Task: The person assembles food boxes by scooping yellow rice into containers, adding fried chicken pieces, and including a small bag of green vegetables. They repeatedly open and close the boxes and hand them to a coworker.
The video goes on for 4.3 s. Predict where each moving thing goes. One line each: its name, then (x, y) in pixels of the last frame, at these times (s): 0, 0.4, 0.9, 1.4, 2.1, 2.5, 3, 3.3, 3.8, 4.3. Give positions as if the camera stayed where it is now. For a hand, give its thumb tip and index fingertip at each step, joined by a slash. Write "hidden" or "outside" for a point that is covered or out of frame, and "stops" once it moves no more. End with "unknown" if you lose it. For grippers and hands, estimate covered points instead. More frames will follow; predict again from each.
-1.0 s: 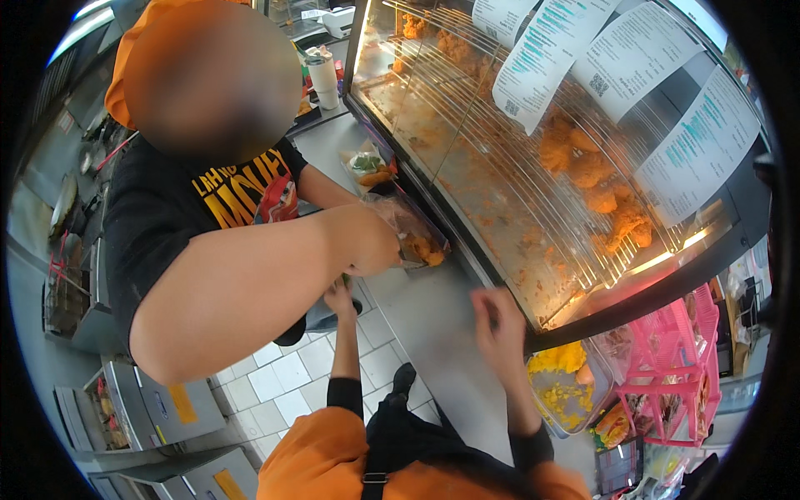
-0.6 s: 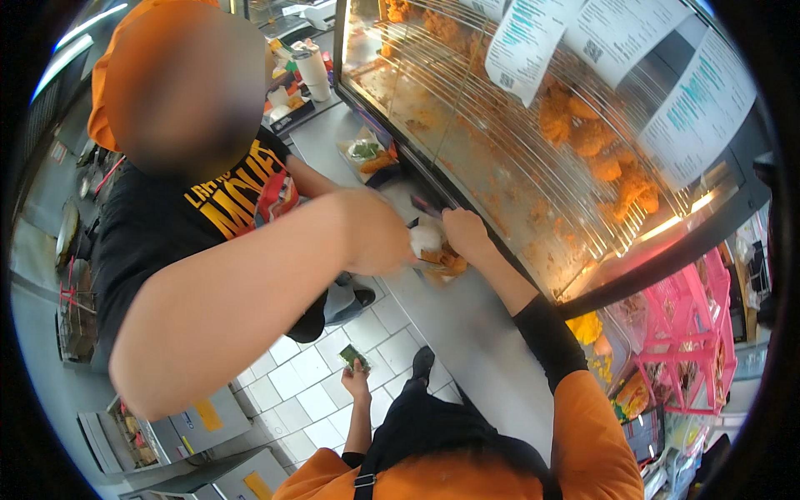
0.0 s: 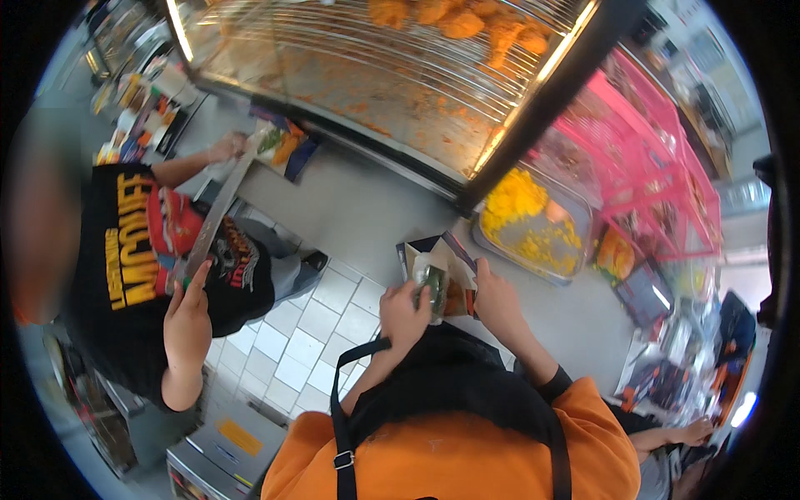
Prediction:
dark blue takeaway chicken box: (441, 282) (538, 314) (591, 352) (588, 350) (559, 338) (559, 331) (556, 334) (555, 328) stops
small green packet: (431, 287) (461, 307) (497, 329) (500, 347) (500, 347) hidden hidden hidden hidden hidden
small orange plastic scoop: (556, 211) (556, 211) (556, 211) (556, 211) (556, 211) (556, 211) (556, 211) (559, 244) (528, 221) (508, 222)
clear sauce sachet: hidden hidden hidden hidden hidden (569, 312) (568, 341) hidden hidden hidden
left hand: (424, 292)/(417, 293) (556, 339)/(550, 314) (577, 387)/(591, 367) (576, 383)/(595, 359) (539, 370)/(553, 363) (543, 360)/(560, 362) (549, 358)/(563, 330) (527, 279)/(515, 275) (528, 271)/(511, 257) (521, 269)/(498, 252)
right hand: (477, 287)/(481, 269) (553, 340)/(562, 325) (697, 266)/(696, 265) (719, 245)/(718, 245) (679, 115)/(674, 111) (572, 318)/(567, 314) (566, 224)/(568, 218) (564, 245)/(559, 246) (537, 248)/(532, 230) (522, 251)/(523, 240)

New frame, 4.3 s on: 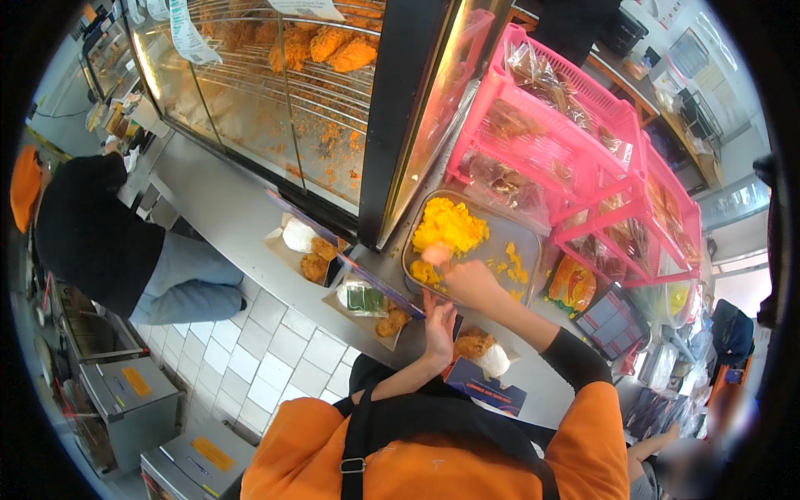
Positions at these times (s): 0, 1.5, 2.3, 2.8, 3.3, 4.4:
dark blue takeaway chicken box: (482, 367) (482, 372) (469, 372) (476, 371) (466, 385) (566, 393)
small orange plastic scoop: (436, 255) (480, 290) (521, 255) stops
left hand: (445, 304)/(429, 286) (467, 377)/(470, 352) (439, 395)/(443, 370) (486, 344)/(470, 331) (477, 343)/(460, 341) (578, 375)/(578, 366)
right hand: (450, 285)/(451, 274) (496, 304)/(489, 311) (483, 377)/(471, 382) (514, 387)/(510, 381) (497, 398)/(497, 405) (618, 376)/(610, 377)

